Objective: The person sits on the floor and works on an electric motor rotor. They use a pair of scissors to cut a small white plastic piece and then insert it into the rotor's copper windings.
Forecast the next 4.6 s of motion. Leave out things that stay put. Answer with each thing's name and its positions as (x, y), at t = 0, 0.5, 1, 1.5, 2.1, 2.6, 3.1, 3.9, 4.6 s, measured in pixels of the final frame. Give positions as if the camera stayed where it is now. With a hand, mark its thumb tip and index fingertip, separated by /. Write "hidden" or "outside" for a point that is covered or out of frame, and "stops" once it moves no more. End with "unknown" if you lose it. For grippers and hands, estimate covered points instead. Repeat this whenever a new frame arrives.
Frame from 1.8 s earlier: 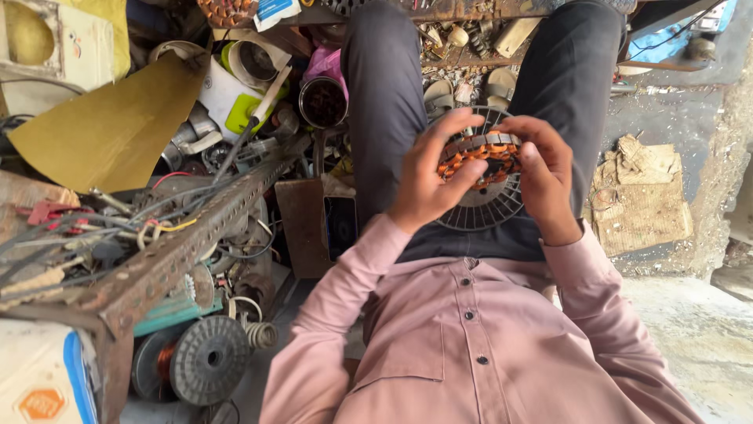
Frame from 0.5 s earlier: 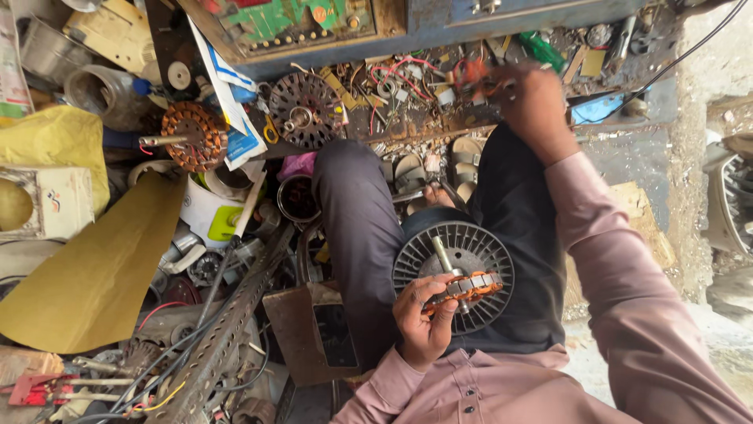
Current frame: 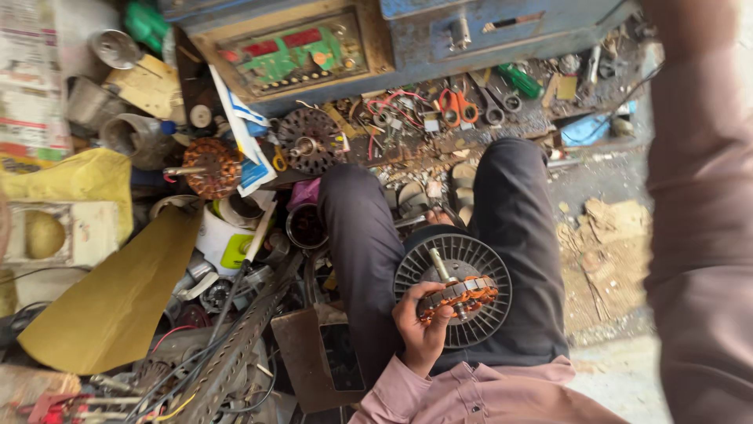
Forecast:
copper-wound motor rotor with shaft: (459, 297) (472, 289) (471, 287) (471, 285) (455, 279) stops
blue-handled screwdriver: hidden hidden (596, 291) (597, 360) (479, 250) stops
orange-handled scissors: (456, 105) (456, 105) (456, 105) (456, 105) (456, 105) (456, 105) (454, 89) (511, 82) (528, 86)
left hand: (451, 308)/(438, 287) (479, 315)/(458, 288) (477, 306)/(456, 281) (477, 303)/(455, 279) (434, 304)/(415, 266) (404, 152)/(394, 146) (416, 102)/(414, 90) (441, 109)/(444, 94) (444, 109)/(446, 100)

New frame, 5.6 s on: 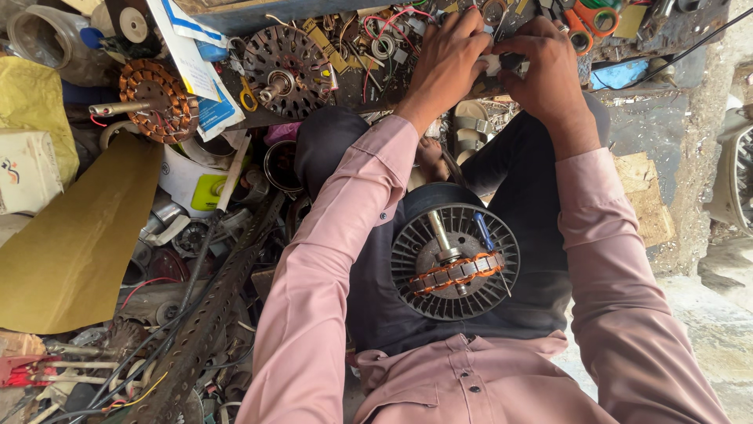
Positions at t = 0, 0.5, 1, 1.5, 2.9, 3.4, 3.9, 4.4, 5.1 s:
small white plastic pieces: (491, 64) (500, 65) (493, 75) (499, 64) (554, 25) (544, 33) (526, 42) (526, 48) (531, 43)
left hand: (486, 66)/(482, 54) (487, 68)/(485, 64) (485, 41)/(475, 34) (487, 49)/(479, 44) (482, 37)/(494, 0) (477, 35)/outside (508, 34)/(512, 14) (512, 47)/(515, 34) (516, 50)/(518, 35)
right hand: (502, 77)/(497, 51) (496, 77)/(500, 57) (491, 83)/(496, 67) (497, 68)/(508, 56) (552, 25)/(554, 26) (541, 35)/(542, 37) (529, 44)/(533, 46) (524, 51)/(527, 52) (524, 49)/(526, 40)

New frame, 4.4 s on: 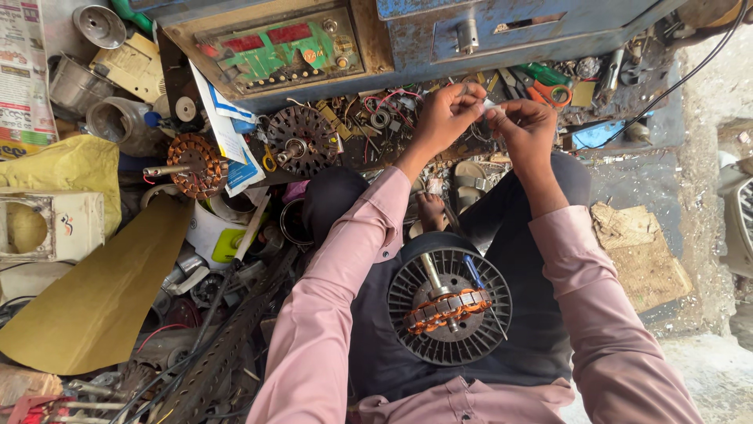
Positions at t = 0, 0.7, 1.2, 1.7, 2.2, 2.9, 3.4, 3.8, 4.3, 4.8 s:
small white plastic pieces: (491, 107) (493, 103) (500, 104) (498, 106) (468, 124) (482, 120) (482, 118) (475, 124) (486, 118) (487, 115)
left hand: (482, 107)/(484, 97) (484, 109)/(485, 98) (402, 108)/(408, 97) (429, 105)/(438, 98) (415, 104)/(419, 93) (395, 103)/(397, 99) (413, 103)/(414, 105) (465, 124)/(466, 118) (418, 92)/(415, 94) (423, 96)/(415, 92)
right hand: (489, 110)/(492, 111) (490, 108)/(491, 101) (495, 105)/(498, 105) (491, 108)/(496, 107) (469, 126)/(475, 120) (481, 123)/(486, 117) (481, 122)/(486, 117) (472, 126)/(474, 123) (481, 120)/(487, 117) (483, 118)/(488, 115)

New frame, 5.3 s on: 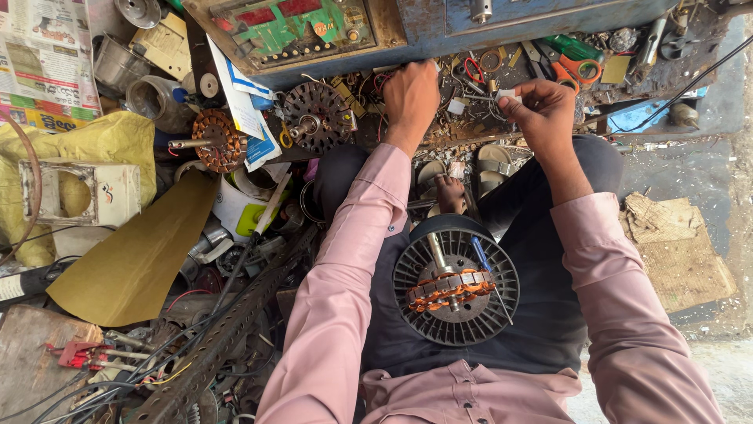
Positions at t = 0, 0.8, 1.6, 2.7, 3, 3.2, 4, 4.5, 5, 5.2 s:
orange-handled scissors: (573, 71) (573, 71) (573, 71) hidden hidden hidden hidden hidden hidden (497, 412)
small white plastic pieces: (507, 97) (507, 97) (501, 105) (419, 324) (470, 335) (461, 328) (470, 329) stops
small white plastic piece: hidden hidden hidden (387, 326) (435, 344) (432, 346) (420, 350) (412, 353) (426, 369) (444, 392)
left hand: (429, 70)/(427, 73) (429, 67)/(429, 65) (433, 79)/(432, 72) (385, 326)/(383, 318) (432, 346)/(431, 335) (436, 348)/(435, 333) (425, 348)/(431, 338) (417, 357)/(416, 349) (420, 369)/(418, 360) (437, 390)/(433, 385)
right hand: (501, 98)/(507, 95) (501, 100)/(507, 97) (497, 108)/(501, 105) (426, 339)/(426, 332) (462, 340)/(467, 334) (465, 338)/(472, 332) (517, 331)/(521, 333) unknown

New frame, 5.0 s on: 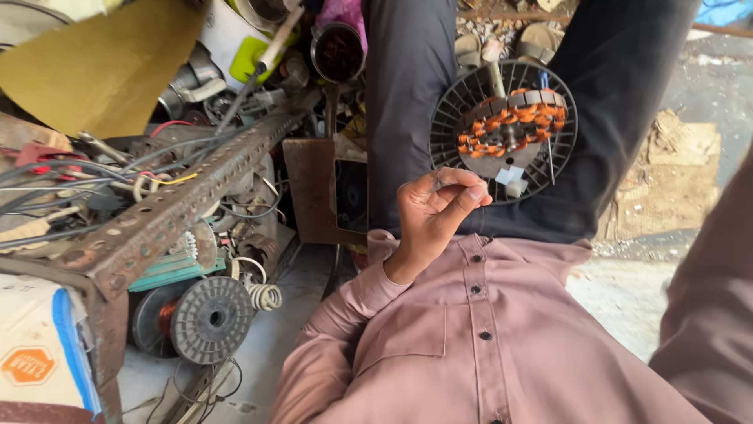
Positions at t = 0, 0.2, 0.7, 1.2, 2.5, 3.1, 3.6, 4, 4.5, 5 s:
orange-handled scissors: hidden (568, 222) (513, 260) (512, 263) (599, 152) (519, 240) (520, 240) (519, 239) (522, 240) (524, 244)
small white plastic piece: (484, 192) (504, 212) (506, 227) (507, 231) hidden hidden hidden hidden hidden hidden
left hand: (477, 192)/(476, 183) (496, 211)/(493, 205) (499, 233)/(496, 224) (500, 236)/(499, 228) (510, 189)/(513, 185) (510, 206)/(511, 191) (512, 205)/(514, 192) (510, 205)/(513, 193) (511, 206)/(513, 179) (511, 208)/(509, 175)
right hand: (670, 101)/(687, 88) (567, 243)/(566, 206) (494, 281)/(509, 243) (490, 282)/(508, 247) (580, 168)/(604, 159) (506, 259)/(518, 228) (507, 256)/(512, 227) (502, 254)/(514, 233) (512, 260)/(519, 236) (511, 261)/(522, 240)

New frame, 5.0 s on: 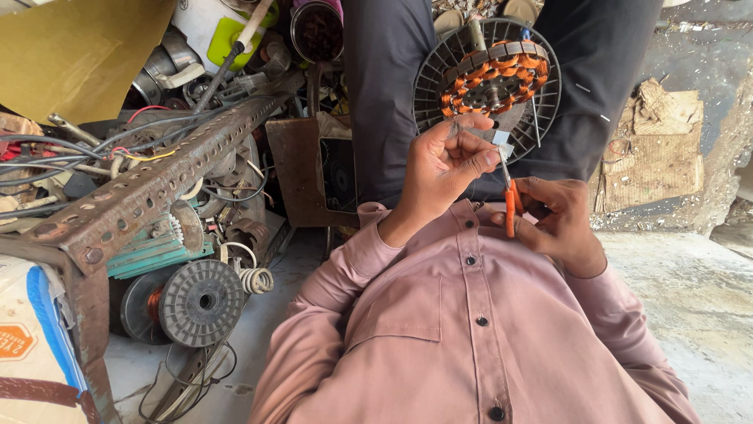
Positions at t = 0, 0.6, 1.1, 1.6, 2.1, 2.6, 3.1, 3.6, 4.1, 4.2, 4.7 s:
orange-handled scissors: (511, 198) (568, 165) (572, 165) (514, 191) (507, 190) (514, 190) (513, 193) (523, 198) stops
small white plastic pieces: (501, 138) (501, 138) (506, 138) (501, 146) (501, 145) (503, 144) (502, 146) (501, 160) stops
left hand: (494, 155)/(490, 122) (448, 122)/(445, 111) (507, 139)/(509, 130) (499, 148)/(503, 138) (497, 149)/(500, 137) (496, 150)/(498, 138) (500, 151)/(501, 127) (503, 165)/(495, 111) (499, 170)/(492, 118) (499, 170)/(491, 118) (502, 169)/(487, 124)
right hand: (498, 213)/(507, 191) (548, 183)/(559, 167) (555, 178)/(566, 162) (505, 210)/(511, 183) (495, 207)/(500, 183) (501, 203)/(512, 190) (509, 211)/(511, 189) (522, 218)/(522, 189) (524, 223)/(527, 199) (534, 221)/(528, 196) (526, 219)/(534, 202)

